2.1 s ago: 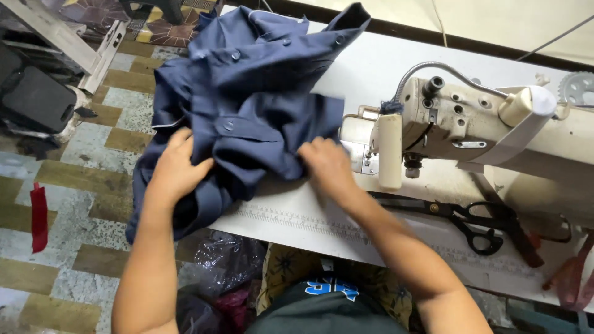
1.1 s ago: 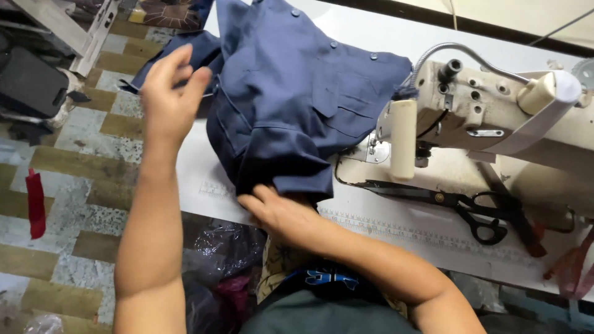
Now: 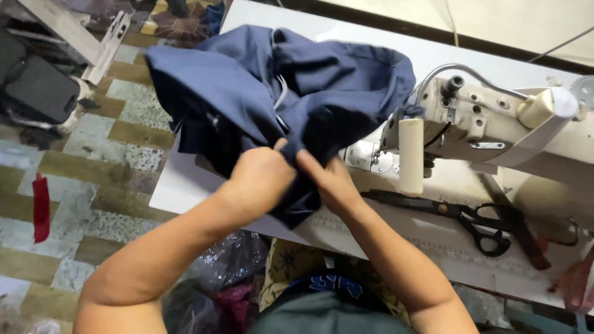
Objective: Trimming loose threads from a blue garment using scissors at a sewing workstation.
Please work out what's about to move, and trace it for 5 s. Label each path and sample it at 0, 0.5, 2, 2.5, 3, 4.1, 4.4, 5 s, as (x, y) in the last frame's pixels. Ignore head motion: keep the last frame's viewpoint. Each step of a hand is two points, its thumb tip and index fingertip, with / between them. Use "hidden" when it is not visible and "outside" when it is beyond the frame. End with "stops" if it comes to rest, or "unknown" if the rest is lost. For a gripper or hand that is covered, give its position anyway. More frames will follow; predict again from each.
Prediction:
navy blue shirt: (278, 107) (256, 124) (66, 173) (238, 130) (252, 149) (261, 147) (262, 152) (262, 163)
left hand: (274, 170)/(294, 154) (241, 153)/(241, 161) unknown
right hand: (309, 150)/(311, 140) (315, 130)/(311, 127) (210, 189)/(234, 184) (309, 300)/(290, 298) (315, 204)/(322, 194) (321, 177)/(302, 167) (337, 192)/(328, 183) (406, 212)/(407, 196)

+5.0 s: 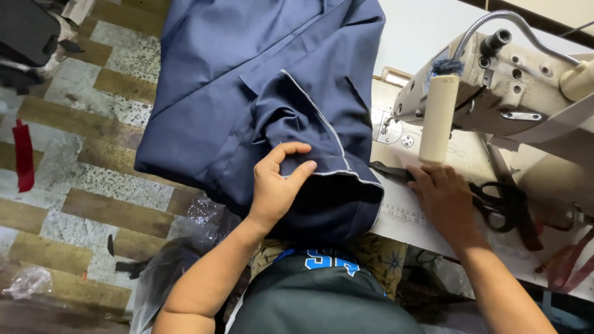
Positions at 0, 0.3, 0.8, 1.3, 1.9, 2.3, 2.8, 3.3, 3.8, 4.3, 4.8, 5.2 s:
navy blue shirt: (265, 116) (264, 113) (260, 113) (259, 115) (260, 112) (260, 110) (261, 109) (261, 109) (262, 106) (265, 103) stops
large black tailor scissors: (455, 188) (456, 191) (403, 205) (388, 194) (387, 192) (388, 192) (389, 190) (377, 199) (393, 190) (392, 186) (394, 188) (464, 209)
left hand: (313, 163)/(307, 147) (316, 162)/(307, 135) (314, 165)/(308, 138) (314, 165)/(309, 133) (316, 165)/(309, 133) (319, 165)/(309, 133) (317, 164)/(308, 133) (321, 166)/(314, 138) (333, 176)/(332, 139) (336, 182)/(339, 143) (336, 186)/(341, 145) (331, 177)/(328, 131)
right hand: (409, 183)/(412, 167) (428, 186)/(425, 174) (361, 188)/(366, 177) (349, 178)/(354, 172) (347, 177)/(353, 174) (349, 178)/(353, 174) (349, 177)/(353, 173) (346, 179)/(343, 182) (348, 184)/(354, 180) (343, 182)/(353, 184) (346, 180)/(354, 187) (413, 174)/(422, 185)

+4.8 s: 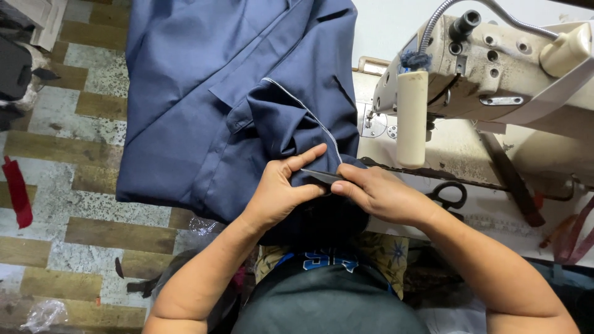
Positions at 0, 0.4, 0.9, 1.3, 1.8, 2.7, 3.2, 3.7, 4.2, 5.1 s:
large black tailor scissors: (381, 190) (457, 198) (448, 195) (388, 195) (381, 188) (380, 190) (454, 194) (454, 178) stops
left hand: (324, 192)/(323, 148) (316, 185)/(308, 136) (314, 181)/(306, 134) (319, 185)/(306, 128) (317, 185)/(304, 131) (319, 190)/(309, 137) (319, 183)/(302, 127) (328, 179)/(310, 132) (307, 181)/(285, 124) (285, 142)/(289, 155)
right hand: (333, 185)/(343, 190) (403, 167)/(414, 175) (396, 171)/(410, 171) (343, 189)/(347, 182) (333, 187)/(341, 184) (330, 187)/(339, 186) (398, 169)/(399, 173) (351, 186)/(345, 167) (319, 169)/(314, 165) (349, 163)/(349, 141)

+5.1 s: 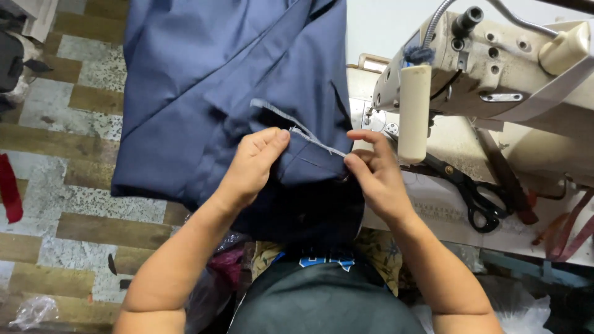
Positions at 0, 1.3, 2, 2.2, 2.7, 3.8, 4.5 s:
left hand: (286, 137)/(290, 151) (311, 182)/(307, 116) (290, 154)/(296, 117) (292, 152)/(307, 121) (333, 192)/(305, 165) (312, 164)/(313, 195) (330, 202)/(315, 209)
right hand: (350, 160)/(350, 138) (319, 173)/(320, 169) (332, 206)/(330, 218) (360, 165)/(351, 164) (325, 167)/(321, 163) (320, 164)/(302, 153) (332, 139)/(322, 144)

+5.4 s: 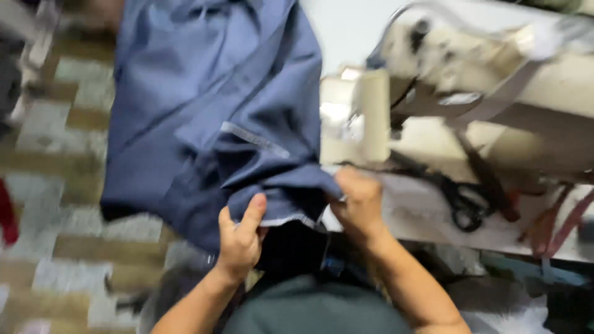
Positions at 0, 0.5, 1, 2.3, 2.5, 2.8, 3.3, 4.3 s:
navy blue shirt: (218, 125) (221, 138) stops
left hand: (260, 202)/(254, 208) (283, 184)/(278, 173) (292, 158)/(282, 150) (282, 150)/(291, 156) (281, 152)/(294, 159) (270, 149)/(277, 148) (307, 192)/(303, 186) (295, 158)/(307, 121)
right hand: (330, 188)/(331, 194) (289, 249)/(292, 234) (319, 210)/(318, 211) (311, 162)/(310, 161) (315, 162)/(313, 164) (343, 167)/(343, 169) (323, 162)/(310, 159) (322, 166)/(318, 162)

